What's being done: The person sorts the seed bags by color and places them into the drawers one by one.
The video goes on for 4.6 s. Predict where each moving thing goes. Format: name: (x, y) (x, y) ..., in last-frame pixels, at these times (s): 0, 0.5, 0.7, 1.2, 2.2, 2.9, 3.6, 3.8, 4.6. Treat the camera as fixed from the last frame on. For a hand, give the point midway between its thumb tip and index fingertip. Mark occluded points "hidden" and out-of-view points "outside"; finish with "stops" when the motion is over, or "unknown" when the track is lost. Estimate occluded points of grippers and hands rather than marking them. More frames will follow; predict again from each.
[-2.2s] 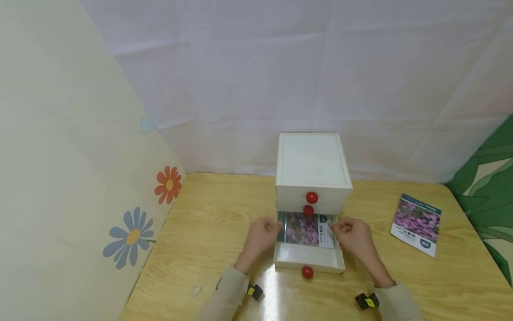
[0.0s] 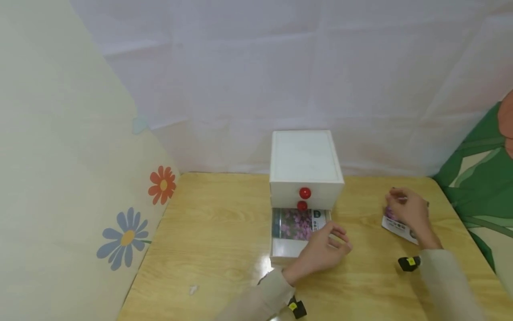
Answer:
purple flower seed bag: (401, 221) (404, 216) (402, 216) (400, 218) hidden (393, 229) (392, 231) (392, 233) (395, 238)
left hand: (353, 244) (376, 258) (385, 260) (397, 266) (395, 250) (394, 250) (396, 253) (396, 254) unknown
right hand: (395, 195) (415, 197) (415, 201) (415, 204) unknown

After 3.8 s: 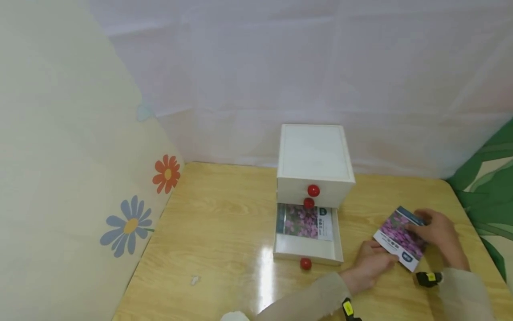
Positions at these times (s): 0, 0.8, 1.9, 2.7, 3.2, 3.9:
purple flower seed bag: (402, 238) (404, 242) (412, 239) (390, 236) (374, 234) (353, 235)
right hand: (421, 220) (428, 222) (442, 221) (425, 233) (411, 238) (393, 241)

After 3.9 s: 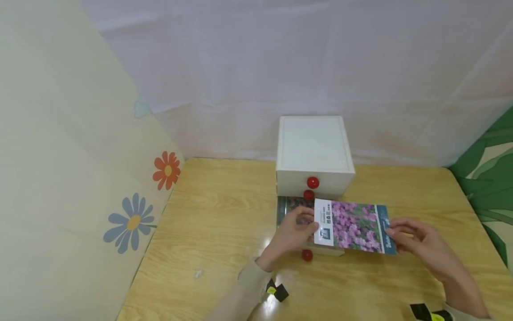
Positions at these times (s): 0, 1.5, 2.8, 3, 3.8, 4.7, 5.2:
purple flower seed bag: (354, 226) (326, 228) (311, 221) (311, 222) (311, 223) (311, 229) (311, 229)
left hand: (322, 223) (295, 233) (281, 224) (282, 225) (282, 228) (280, 225) (274, 205)
right hand: (394, 231) (363, 236) (345, 231) (344, 232) (342, 236) (343, 237) (324, 251)

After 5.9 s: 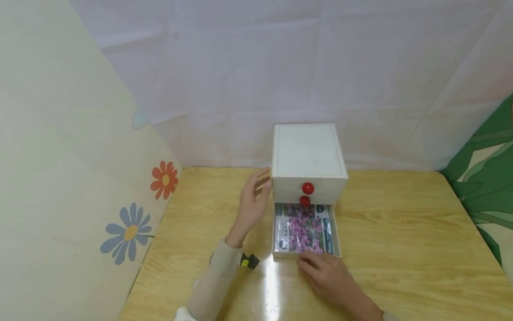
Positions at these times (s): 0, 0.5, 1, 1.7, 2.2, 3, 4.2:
white drawer with red knob: (306, 236) (306, 237) (306, 235) (306, 231) (305, 228) (305, 223) (305, 220)
right hand: (302, 268) (303, 269) (305, 268) (304, 262) (303, 258) (303, 250) (303, 241)

